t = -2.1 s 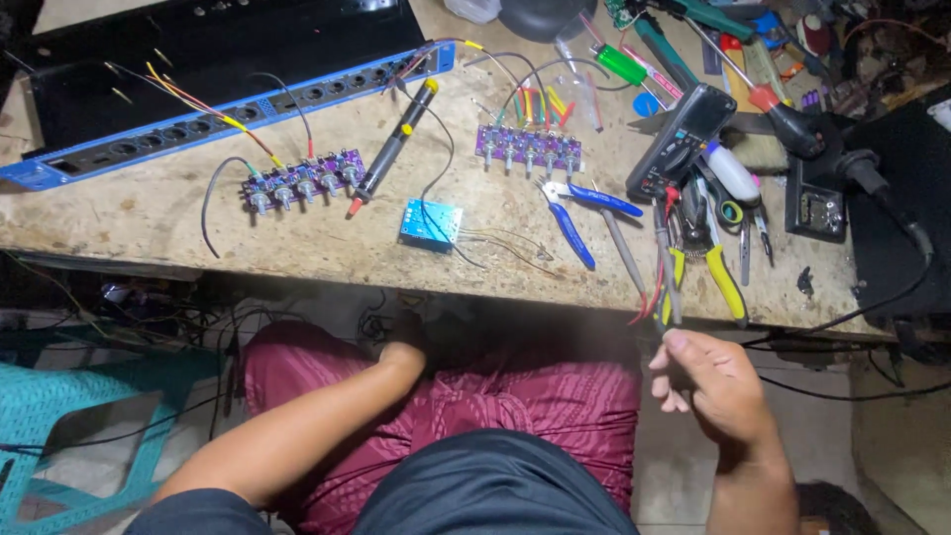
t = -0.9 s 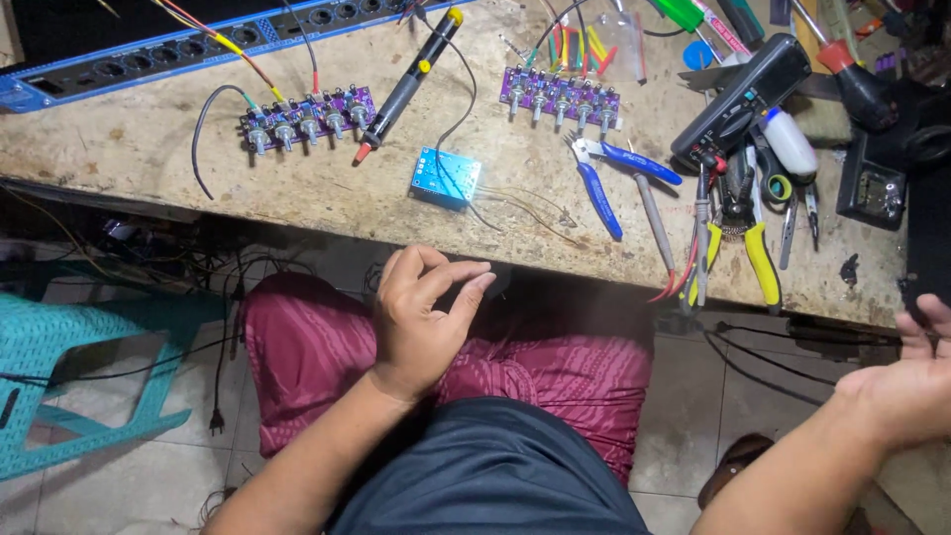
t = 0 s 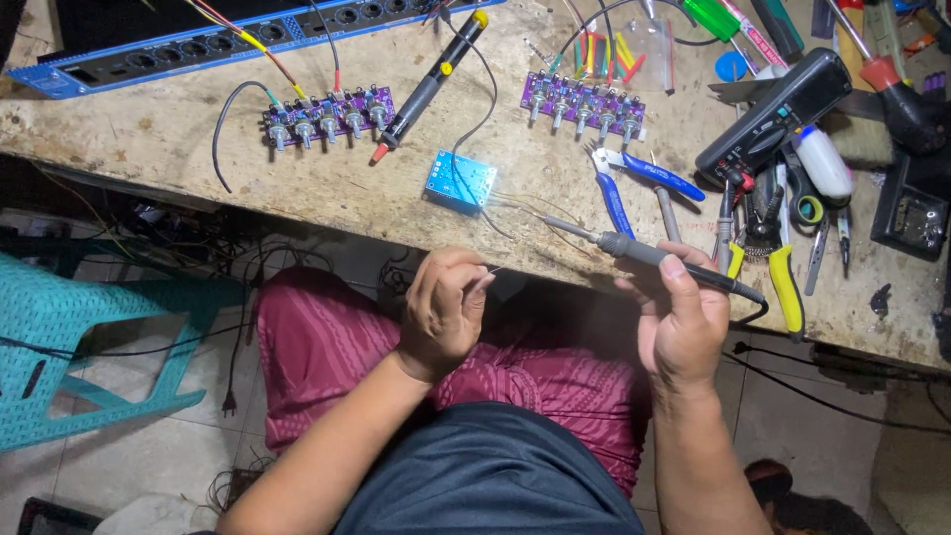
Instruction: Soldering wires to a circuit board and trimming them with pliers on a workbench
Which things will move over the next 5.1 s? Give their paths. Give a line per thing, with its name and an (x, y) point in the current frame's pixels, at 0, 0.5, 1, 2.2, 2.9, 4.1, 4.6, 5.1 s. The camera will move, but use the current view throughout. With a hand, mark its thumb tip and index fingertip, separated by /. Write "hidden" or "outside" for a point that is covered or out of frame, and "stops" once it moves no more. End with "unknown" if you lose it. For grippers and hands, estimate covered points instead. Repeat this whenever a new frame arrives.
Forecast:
grey and black soldering iron: (651, 256) (647, 261) (656, 260) (626, 257) stops
thin silver solder wire: (492, 270) (492, 264) (494, 247) (495, 234) stops
left hand: (489, 277)/(483, 272) (493, 264)/(487, 256) (485, 251)/(480, 250) (494, 237)/(486, 239) (494, 235)/(485, 237) (498, 238)/(491, 237) stops
right hand: (674, 260)/(668, 251) (666, 265)/(662, 255) (677, 266)/(673, 256) (657, 261)/(642, 251) stops

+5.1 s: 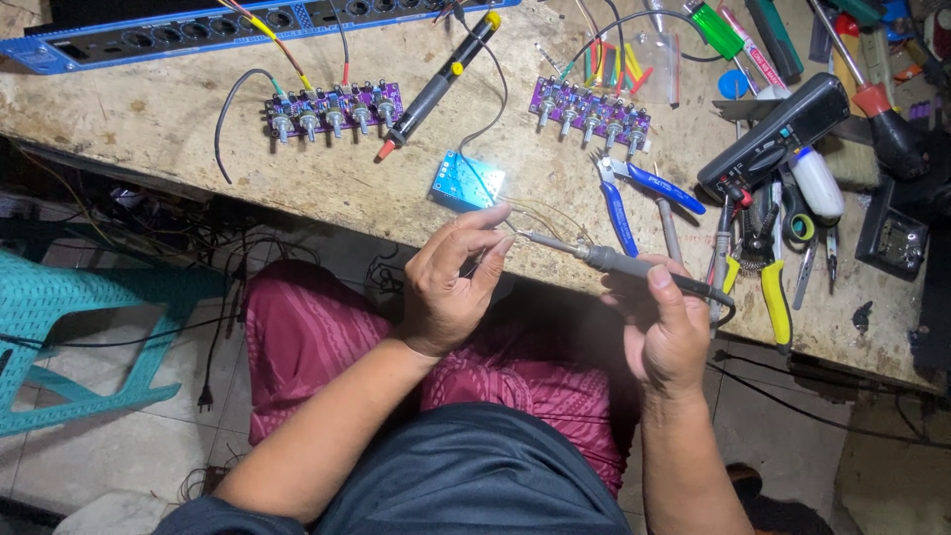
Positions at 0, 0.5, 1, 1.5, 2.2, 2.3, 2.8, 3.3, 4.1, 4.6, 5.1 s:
grey and black soldering iron: (627, 266) (627, 265) (628, 265) (627, 266) (627, 266) (627, 266) (627, 265) (666, 281) outside stops
blue-handled cutting pliers: (630, 186) (630, 186) (630, 186) (630, 186) (630, 186) (630, 186) (630, 186) (630, 186) (630, 186) (638, 198) (664, 197)
black wire with plug: (496, 117) (497, 116) (497, 117) (496, 117) (496, 117) (495, 118) (495, 117) (497, 121) (497, 121) (485, 134) (485, 143)
thin silver solder wire: (508, 236) (509, 236) (511, 234) (511, 236) (511, 236) (511, 236) (505, 237) (499, 245) (476, 344) stops
left hand: (511, 240)/(504, 238) (515, 241)/(508, 240) (515, 239)/(509, 239) (515, 240)/(508, 239) (515, 240)/(510, 239) (514, 239)/(509, 239) (512, 238)/(505, 237) (507, 250)/(497, 248) (493, 240)/(496, 234) (514, 201)/(505, 180) (502, 198)/(500, 183)
right hand: (658, 271)/(643, 259) (657, 270)/(644, 258) (656, 271)/(643, 259) (656, 272)/(641, 260) (655, 271)/(641, 259) (654, 273)/(642, 261) (655, 272)/(641, 260) (696, 290)/(684, 277) outside (634, 242)/(668, 220) (657, 232)/(673, 235)

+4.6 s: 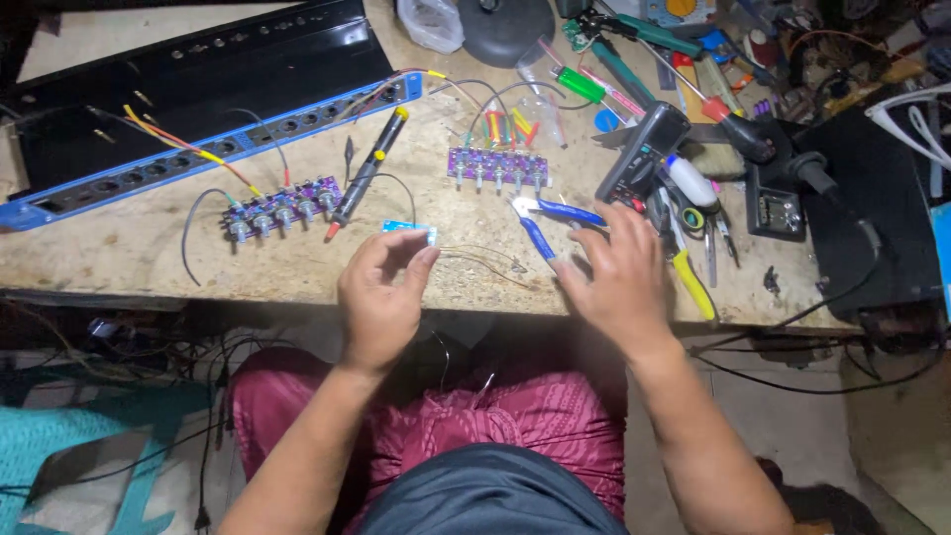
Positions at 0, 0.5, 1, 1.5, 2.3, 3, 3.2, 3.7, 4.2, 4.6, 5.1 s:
blue-handled cutting pliers: (553, 224) (570, 218) (501, 283) (551, 234) stops
small blue circuit board with leads: (409, 233) (409, 233) (409, 233) (409, 233) (412, 249) (413, 275) (422, 279) (437, 286) stops
black wire with plug: (412, 201) (415, 208) (414, 222) (421, 201) (476, 188) (505, 217) stops
left hand: (434, 247)/(423, 232) (425, 247)/(422, 235) (452, 265)/(446, 254) (368, 188)/(379, 183) (422, 272)/(427, 231) (379, 252)/(422, 247) (389, 259)/(429, 255) (405, 267)/(438, 256) (417, 273)/(440, 258) (421, 274)/(442, 258) (425, 281)/(435, 254)
right hand: (553, 260)/(574, 236) (565, 247)/(580, 247) (511, 297)/(506, 309) (534, 254)/(563, 249) (478, 231)/(476, 221) (577, 188)/(574, 190) (487, 244)/(482, 236) (457, 268)/(457, 265) (456, 267)/(458, 266) (462, 267)/(462, 266) (450, 271)/(448, 267)

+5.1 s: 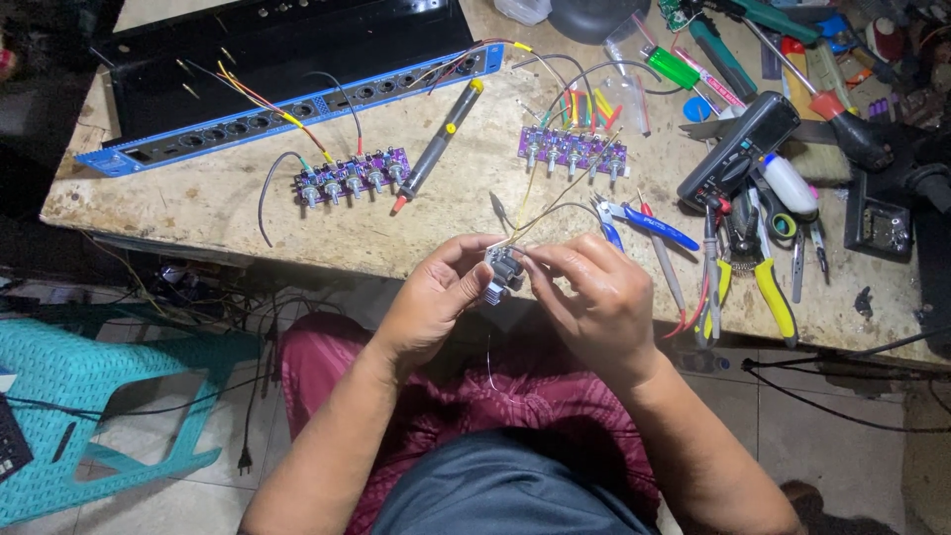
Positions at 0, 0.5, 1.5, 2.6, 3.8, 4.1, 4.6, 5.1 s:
small blue circuit board with leads: (502, 272) (508, 272) (512, 299) (518, 306) (523, 318) (520, 316) (527, 308) (545, 311)
black wire with plug: (572, 205) (569, 218) (556, 215) (563, 221) (584, 230) (592, 228) (603, 229) (617, 224)
left hand: (491, 265)/(501, 238) (511, 292)/(506, 244) (511, 309)/(514, 269) (519, 314)/(521, 271) (529, 339)/(530, 300) (524, 341)/(523, 301) (530, 333)/(531, 292) (552, 338)/(553, 295)
right hand: (523, 258)/(522, 254) (530, 263)/(527, 259) (530, 283)/(533, 286) (538, 293)/(541, 289) (550, 303)/(542, 300) (551, 305)/(545, 306) (563, 298)/(560, 296) (570, 309)/(575, 301)

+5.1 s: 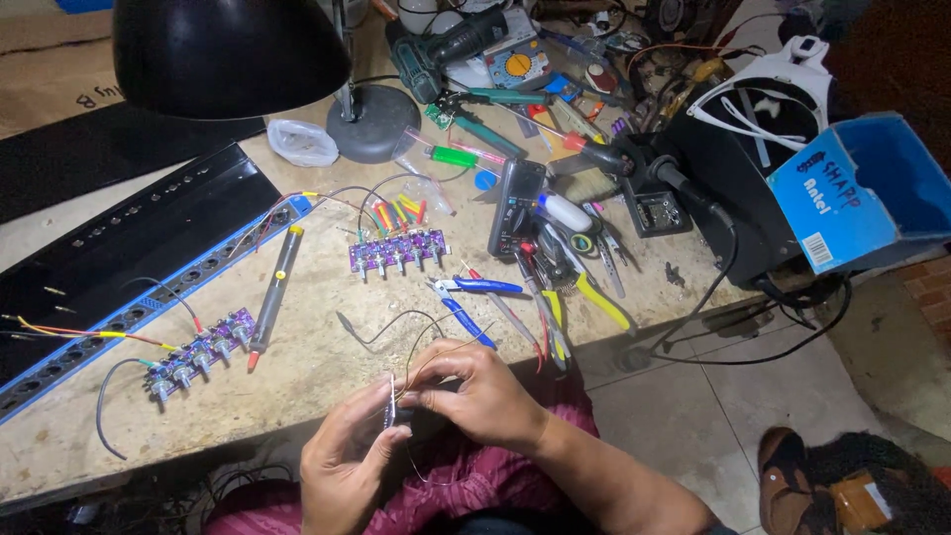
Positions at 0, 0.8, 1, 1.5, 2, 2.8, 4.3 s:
small blue circuit board with leads: (397, 406) (379, 418) (374, 423) (377, 433) (361, 436) (347, 445) (312, 360)
black wire with plug: (410, 312) (392, 350) (383, 362) (368, 358) (360, 390) (357, 391) (378, 384)
left hand: (406, 429)/(390, 391) (393, 441)/(378, 402) (394, 443)/(376, 405) (367, 438)/(365, 400) (378, 455)/(356, 416) (367, 466)/(354, 423) (342, 362)/(310, 333)
right hand: (398, 401)/(400, 392) (392, 404)/(385, 400) (391, 404)/(383, 396) (377, 416)/(368, 410) (366, 423)/(382, 417) (377, 425)/(377, 427) (414, 373)/(403, 370)

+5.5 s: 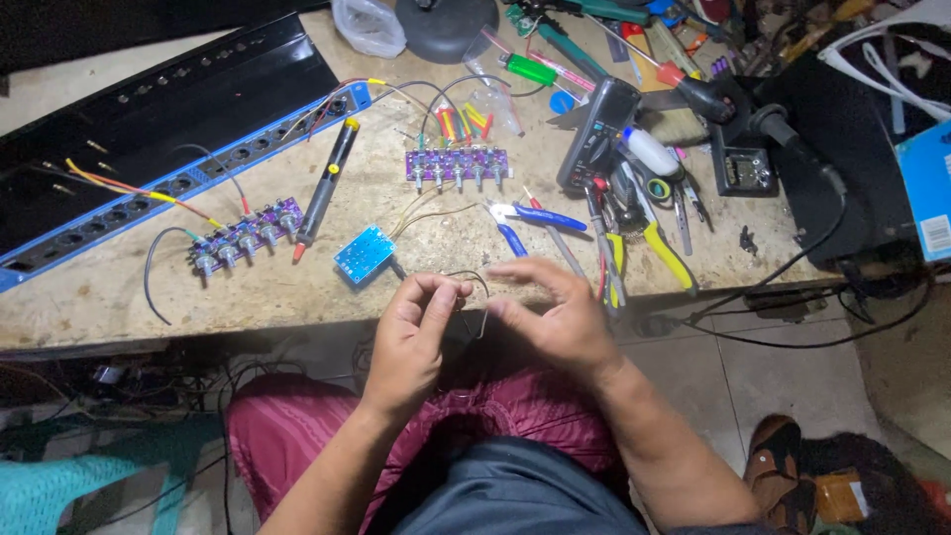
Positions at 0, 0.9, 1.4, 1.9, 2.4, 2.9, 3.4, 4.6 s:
blue-handled cutting pliers: (525, 224) (536, 290) (503, 308) (501, 314) (499, 314) (498, 313) (491, 315) (551, 234)
black wire with plug: (473, 273) (468, 325) (465, 328) (462, 329) (459, 329) (460, 329) (458, 331) (435, 309)
left hand: (448, 286)/(461, 288) (466, 291)/(468, 291) (465, 292)/(470, 281) (462, 291)/(467, 283) (465, 296)/(469, 290) (459, 293)/(466, 285) (458, 290)/(463, 282) (466, 309)/(473, 309)
right hand: (483, 304)/(488, 269) (540, 303)/(545, 312) (510, 316)/(521, 329) (510, 322)/(520, 337) (508, 322)/(515, 335) (506, 319)/(504, 331) (503, 319)/(498, 333) (485, 308)/(480, 307)

